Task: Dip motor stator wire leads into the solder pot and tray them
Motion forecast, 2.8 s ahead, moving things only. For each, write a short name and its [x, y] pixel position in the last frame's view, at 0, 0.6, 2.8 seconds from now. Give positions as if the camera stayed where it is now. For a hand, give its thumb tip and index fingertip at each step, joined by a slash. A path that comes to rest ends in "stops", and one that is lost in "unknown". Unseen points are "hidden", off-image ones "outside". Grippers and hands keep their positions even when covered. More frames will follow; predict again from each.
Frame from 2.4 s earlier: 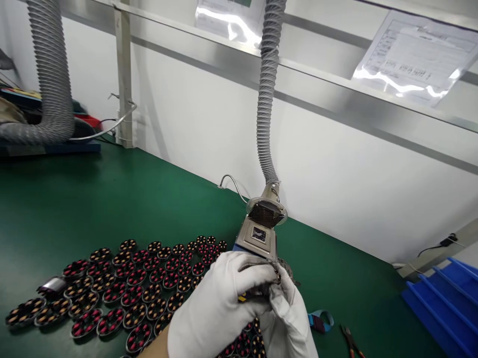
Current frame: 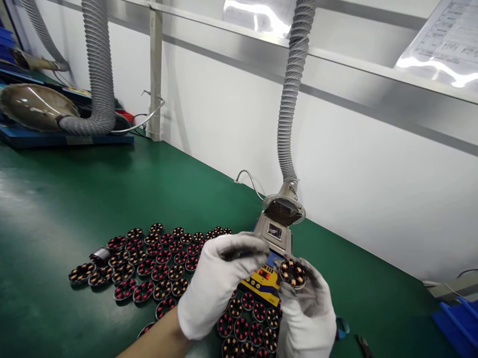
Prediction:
round copper-wound motor stator: [292, 274] [289, 288] [284, 219]
left hand: [273, 258]/[268, 245] [287, 262]/[283, 247] unknown
right hand: [281, 279]/[300, 265] [276, 287]/[303, 293] [273, 217]/[279, 219]

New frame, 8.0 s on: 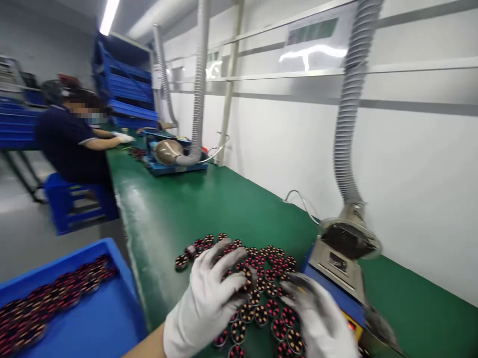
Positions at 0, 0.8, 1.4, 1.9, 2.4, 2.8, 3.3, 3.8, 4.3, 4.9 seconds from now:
round copper-wound motor stator: [245, 280] [373, 339] [369, 321] [365, 317] [352, 315] [377, 321] [367, 327] [370, 313] [377, 332] [353, 320]
left hand: [236, 279]/[243, 279] outside/[390, 329] [379, 325]/[381, 310] [350, 313]/[355, 279] [343, 272]/[338, 271] [344, 281]/[343, 276] [343, 270]/[337, 276] [346, 286]/[351, 289] [347, 268]/[342, 261] [365, 294]/[360, 281]
right hand: [297, 302]/[292, 276] outside/[390, 333] [393, 334]/[383, 302] [398, 324]/[362, 296] [369, 314]/[347, 291] [409, 327]/[375, 301] [399, 331]/[372, 303] [366, 323]/[380, 303] [342, 318]/[395, 335] [352, 328]/[380, 326]

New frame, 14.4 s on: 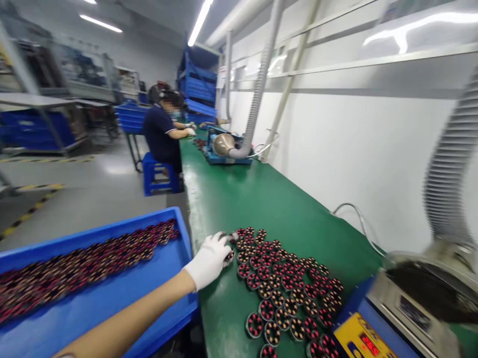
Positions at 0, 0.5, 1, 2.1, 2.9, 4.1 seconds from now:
round copper-wound motor stator: [227, 256] outside outside outside outside outside

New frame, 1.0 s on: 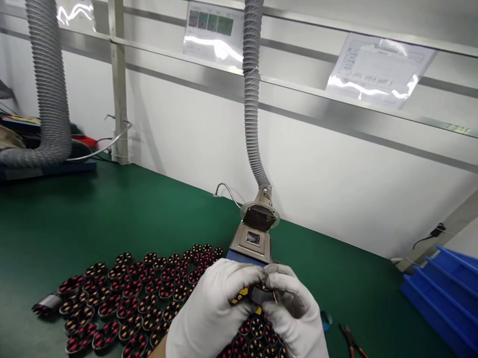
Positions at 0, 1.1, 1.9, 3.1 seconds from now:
round copper-wound motor stator: [261, 294] [254, 279] [253, 287] [256, 291]
left hand: [243, 287]/[264, 277] [248, 275]/[260, 274] [251, 268]/[250, 277] [252, 267]/[250, 253]
right hand: [264, 303]/[269, 287] [259, 282]/[259, 263] [261, 279]/[248, 271] [249, 292]/[266, 288]

